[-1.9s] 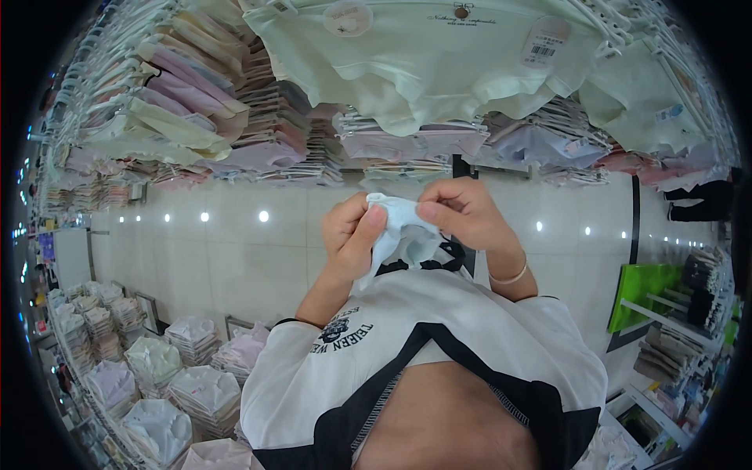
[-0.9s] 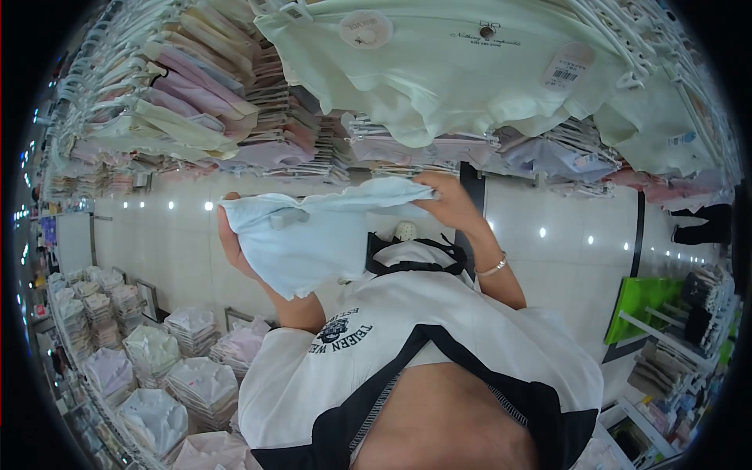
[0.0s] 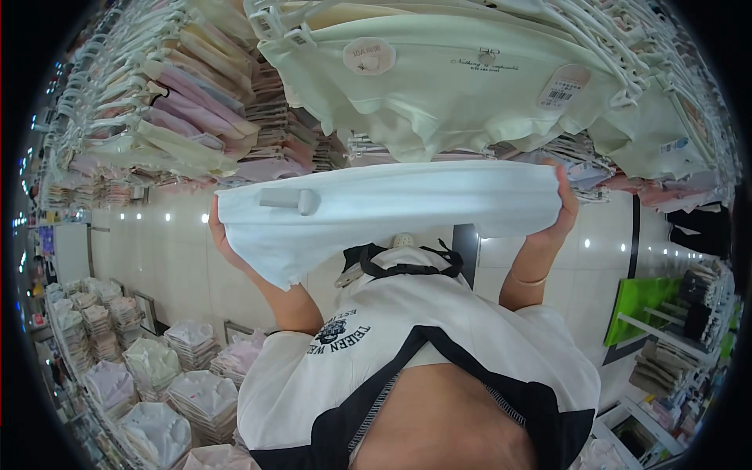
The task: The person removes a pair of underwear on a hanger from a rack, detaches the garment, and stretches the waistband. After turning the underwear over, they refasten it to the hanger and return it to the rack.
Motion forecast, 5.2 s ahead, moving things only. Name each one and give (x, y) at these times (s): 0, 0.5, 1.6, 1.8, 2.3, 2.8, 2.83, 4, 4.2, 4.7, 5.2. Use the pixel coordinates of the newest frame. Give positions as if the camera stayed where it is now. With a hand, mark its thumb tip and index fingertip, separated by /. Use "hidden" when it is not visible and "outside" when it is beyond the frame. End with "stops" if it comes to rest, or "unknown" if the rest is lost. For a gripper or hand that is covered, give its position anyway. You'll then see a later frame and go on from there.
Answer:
light blue underwear: (382, 207) (402, 197) (480, 197) (455, 219) (442, 245) (460, 203) (460, 203) (427, 207) (425, 214) (456, 220) (441, 212)
left hand: (217, 203)/(240, 181) (252, 179)/(273, 165) (464, 253)/(456, 208) (443, 213)/(447, 194) (444, 207)/(463, 214) (451, 216)/(443, 179) (450, 214)/(441, 176) (382, 178)/(393, 187) (357, 177)/(368, 185) (407, 218)/(397, 202) (362, 198)/(355, 191)
right hand: (562, 169)/(548, 172) (563, 152)/(544, 144) (529, 158)/(508, 145) (513, 164)/(481, 137) (470, 207)/(465, 196) (470, 193)/(467, 200) (470, 192)/(466, 199) (483, 170)/(471, 189) (492, 171)/(475, 186) (515, 188)/(490, 200) (530, 184)/(505, 190)

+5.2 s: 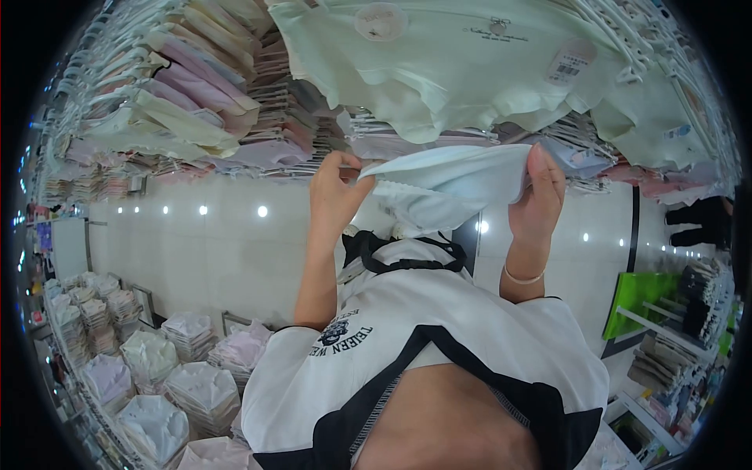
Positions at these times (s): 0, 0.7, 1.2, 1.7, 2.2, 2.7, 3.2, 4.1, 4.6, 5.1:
light blue underwear: (449, 184) (450, 181) (444, 178) (479, 201) (471, 226) (463, 190) (487, 177) (457, 180) (418, 165) (397, 152)
left hand: (366, 174)/(359, 167) (354, 176)/(368, 166) (378, 179)/(383, 181) (474, 200)/(462, 186) (466, 203)/(459, 208) (410, 307)/(397, 305) (290, 221)/(306, 246) (451, 192)/(450, 201) (343, 158)/(384, 125) (301, 195)/(345, 129)
right hand: (540, 154)/(516, 160) (563, 141)/(547, 136) (517, 159)/(506, 178) (510, 178)/(497, 209) (496, 194)/(498, 219) (506, 163)/(485, 174) (545, 151)/(523, 141) (507, 168)/(486, 161) (489, 235)/(484, 226) (441, 208)/(447, 170)

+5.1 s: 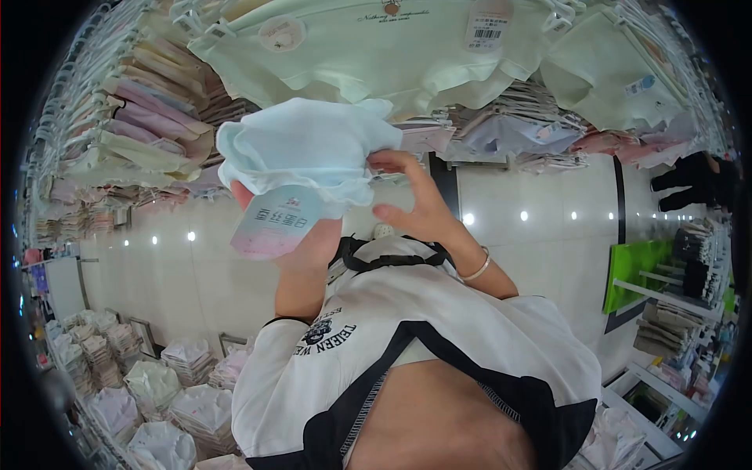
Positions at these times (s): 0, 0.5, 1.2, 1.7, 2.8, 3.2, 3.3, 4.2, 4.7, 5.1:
light blue underwear: (305, 150) (310, 155) (437, 190) (415, 188) (410, 202) (417, 189) (419, 189) (362, 196) (324, 182) (349, 204)
left hand: (226, 204)/(253, 138) (227, 206)/(237, 169) (418, 232)/(410, 191) (367, 186)/(382, 190) (340, 167)/(335, 194) (328, 164)/(352, 169) (350, 173)/(354, 183) (335, 159)/(345, 149) (282, 149)/(316, 116) (359, 206)/(353, 189)
right hand: (379, 199)/(379, 160) (426, 179)/(420, 175) (469, 151)/(450, 159) (490, 153)/(458, 164) (464, 133)/(448, 142) (497, 124)/(480, 130) (502, 122)/(485, 127) (390, 266)/(397, 265) (444, 179)/(431, 187) (370, 218)/(367, 187)

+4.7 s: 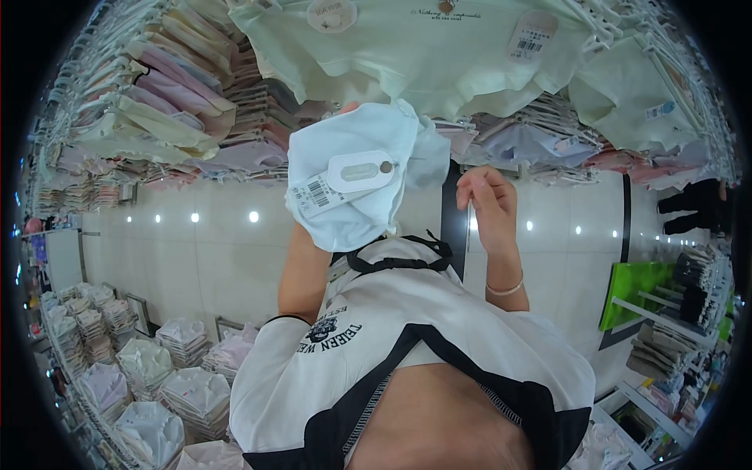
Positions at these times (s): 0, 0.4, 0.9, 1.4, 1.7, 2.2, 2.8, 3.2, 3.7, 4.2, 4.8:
light blue underwear: (358, 170) (380, 196) (364, 188) (420, 211) (436, 224) (470, 239) (414, 186) (427, 218) (429, 196) (416, 157) (409, 127)
left hand: (319, 132)/(356, 103) (393, 199)/(387, 181) (359, 207)/(357, 196) (372, 230)/(373, 230) (413, 202)/(416, 174) (453, 224)/(461, 213) (360, 207)/(344, 199) (322, 221)/(316, 219) (300, 206)/(298, 208) (222, 158)/(245, 154) (186, 191)/(232, 178)
right hand: (475, 181)/(460, 187) (400, 212)/(398, 180) (376, 223)/(363, 209) (474, 150)/(473, 181) (509, 193)/(496, 210) (545, 216)/(522, 217) (494, 195)/(498, 192) (557, 189)/(544, 195) (568, 188)/(566, 187) (600, 162)/(579, 146) outside

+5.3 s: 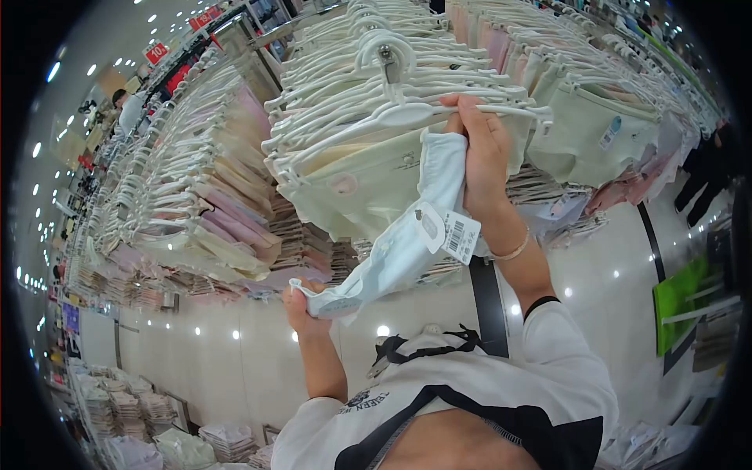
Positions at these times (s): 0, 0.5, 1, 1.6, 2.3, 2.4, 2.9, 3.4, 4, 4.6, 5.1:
light blue underwear: (402, 241) (405, 268) (416, 293) (396, 290) (286, 273) (284, 275) (308, 302) (272, 306) (276, 316) (256, 296) (261, 341)
white plastic clip hanger: (402, 115) (434, 156) (478, 227) (433, 239) (375, 274) (355, 288) (329, 335) (348, 322) (311, 317) (298, 319) (289, 326)
left hand: (282, 293)/(302, 300) (303, 294)/(320, 296) (323, 278)/(330, 277) (322, 275)/(350, 284) (302, 288)/(317, 293) (310, 297)/(315, 299) (315, 325)/(311, 325) (300, 323)/(300, 299) (276, 312)/(269, 289) (260, 312)/(251, 305) (256, 339)/(250, 329)
right hand: (468, 101)/(444, 109) (491, 155)/(459, 155) (528, 211)/(509, 215) (481, 232)/(459, 237) (382, 309)/(388, 290) (343, 310)/(345, 282) (321, 348)/(324, 327) (362, 344)/(379, 312) (310, 323)/(312, 309) (291, 329)/(295, 312) (286, 337)/(288, 320)

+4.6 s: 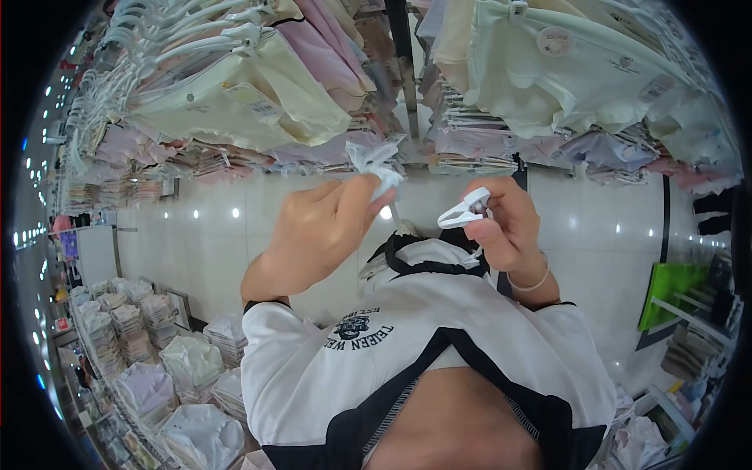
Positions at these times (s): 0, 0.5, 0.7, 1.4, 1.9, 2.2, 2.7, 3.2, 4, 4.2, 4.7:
light blue underwear: (376, 167) (404, 250) (407, 235) (425, 242) (431, 255) (448, 234) (426, 249) (422, 239) (376, 209) (362, 220) (372, 224)
white plastic clip hanger: (465, 213) (456, 225) (448, 231) (465, 262) (476, 270) (471, 258) (480, 229) (483, 228) (514, 171) (515, 179) (533, 198)
left hand: (376, 195)/(369, 182) (386, 246)/(385, 230) (391, 248)/(393, 234) (409, 268)/(414, 252) (425, 264)/(435, 253) (427, 265)/(438, 252) (425, 248)/(434, 232) (438, 261)/(414, 237) (350, 192)/(349, 195) (327, 199)/(335, 199) (304, 191)/(327, 197)
right hand: (465, 231)/(461, 201) (458, 245)/(458, 215) (450, 250)/(450, 221) (458, 280)/(469, 250) (471, 286)/(487, 258) (464, 274)/(484, 248) (451, 261)/(452, 233) (452, 253)/(448, 230) (434, 228)/(433, 218) (444, 164)/(432, 159) (404, 191)/(389, 196)

